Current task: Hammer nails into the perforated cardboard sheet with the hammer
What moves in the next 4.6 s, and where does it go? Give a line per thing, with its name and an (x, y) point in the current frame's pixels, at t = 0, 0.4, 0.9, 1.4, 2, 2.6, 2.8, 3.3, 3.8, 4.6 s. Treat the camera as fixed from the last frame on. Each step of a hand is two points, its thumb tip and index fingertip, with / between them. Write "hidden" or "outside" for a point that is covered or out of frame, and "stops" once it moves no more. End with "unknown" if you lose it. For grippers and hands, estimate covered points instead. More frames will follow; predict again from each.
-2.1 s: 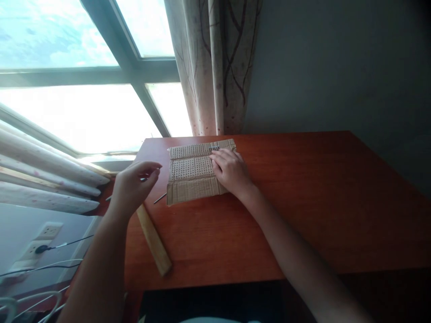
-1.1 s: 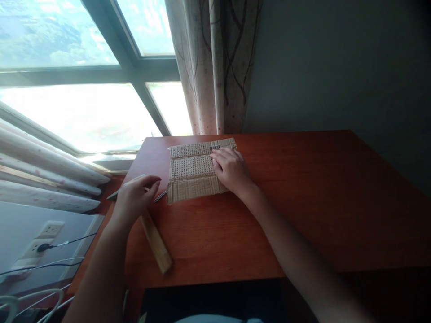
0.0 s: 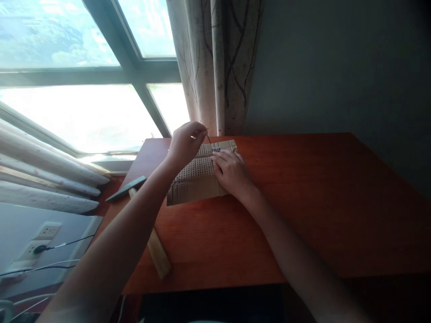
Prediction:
metal nail: (209, 139) (167, 152) (162, 190) (162, 192) hidden hidden hidden (160, 197) stops
metal nail: hidden hidden hidden hidden hidden (215, 146) (216, 146) (177, 134) (161, 191) hidden
left hand: (205, 135)/(208, 137) (167, 146)/(163, 144) (163, 192)/(163, 191) (163, 190)/(163, 189) (182, 158)/(187, 154) (212, 144)/(216, 144) (212, 143)/(215, 144) (174, 128)/(174, 129) (161, 190)/(161, 190) (211, 146)/(212, 144)
right hand: (215, 163)/(208, 159) (215, 163)/(209, 159) (216, 161)/(210, 158) (213, 164)/(212, 154) (204, 172)/(212, 154) stops

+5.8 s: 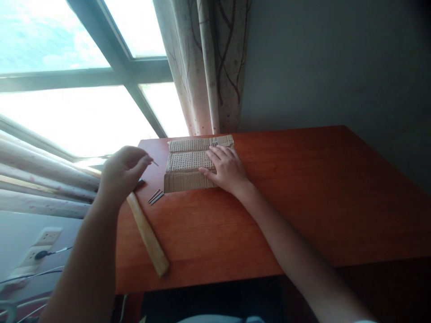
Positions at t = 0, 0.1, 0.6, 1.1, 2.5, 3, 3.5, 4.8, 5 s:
metal nail: (155, 162) (149, 179) (155, 190) (152, 196) (152, 196) (152, 196) hidden hidden hidden
metal nail: hidden hidden hidden hidden (198, 127) (172, 165) (151, 195) stops
metal nail: hidden hidden hidden hidden hidden hidden hidden (214, 140) (197, 126)
left hand: (152, 160)/(149, 160) (149, 175)/(147, 171) (156, 190)/(157, 186) (159, 166)/(161, 160) (190, 122)/(191, 126) unknown

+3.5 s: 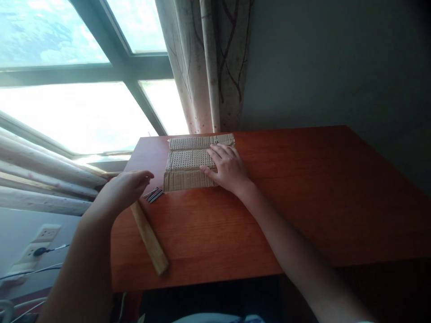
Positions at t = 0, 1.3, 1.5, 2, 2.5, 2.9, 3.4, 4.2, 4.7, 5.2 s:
metal nail: hidden (215, 138) (199, 123) (148, 193) (154, 189) (153, 189) (155, 188) hidden hidden (151, 192)
metal nail: hidden hidden hidden hidden hidden hidden hidden hidden (219, 142) (166, 140)
left hand: (150, 181)/(154, 179) (211, 132)/(214, 133) (191, 121)/(193, 122) (139, 178)/(139, 172) (154, 189)/(154, 186) (153, 189)/(154, 185) (156, 189)/(157, 186) (202, 143)/(204, 141) (219, 137)/(220, 139) (157, 139)/(155, 140)

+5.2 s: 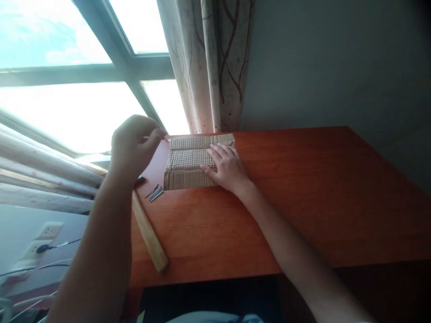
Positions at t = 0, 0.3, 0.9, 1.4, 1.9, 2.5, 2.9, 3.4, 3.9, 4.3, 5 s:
perforated cardboard sheet: (199, 161) (199, 161) (199, 161) (199, 161) (199, 161) (199, 161) (199, 161) (193, 157) (160, 150) stops
metal nail: (166, 140) (148, 182) (156, 188) (155, 187) hidden hidden hidden hidden (153, 191) stops
left hand: (158, 138)/(155, 140) (147, 181)/(147, 180) (154, 188)/(155, 188) (154, 187)/(153, 187) (162, 191)/(159, 187) (160, 195)/(159, 191) (162, 193)/(161, 188) (158, 189)/(158, 186) (151, 192)/(153, 189) (197, 191)/(202, 189) (228, 190)/(235, 188)

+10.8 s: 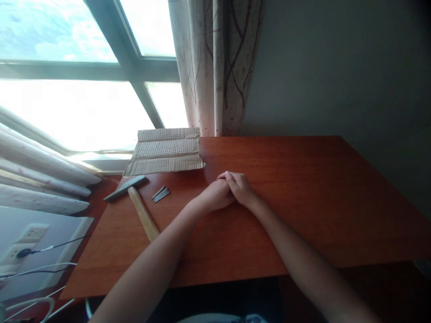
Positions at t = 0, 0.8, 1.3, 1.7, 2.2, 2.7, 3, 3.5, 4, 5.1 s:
wooden-handled hammer: (143, 214) (143, 214) (143, 214) (143, 214) (143, 214) (143, 214) (143, 214) (143, 214) (145, 220) (211, 148)
left hand: (232, 195)/(238, 192) (232, 195)/(238, 192) (232, 195)/(238, 192) (233, 194)/(239, 191) (233, 194)/(240, 191) (235, 191)/(241, 188) (236, 193)/(239, 191) (266, 239)/(263, 235) (266, 234)/(261, 234) (236, 191)/(232, 195)
right hand: (226, 172)/(216, 182) (226, 172)/(216, 182) (226, 172)/(216, 182) (226, 172)/(217, 181) (227, 171)/(217, 180) (229, 169)/(220, 178) (227, 170)/(221, 179) (219, 184)/(215, 186) (160, 242)/(171, 228) (224, 200)/(221, 199)

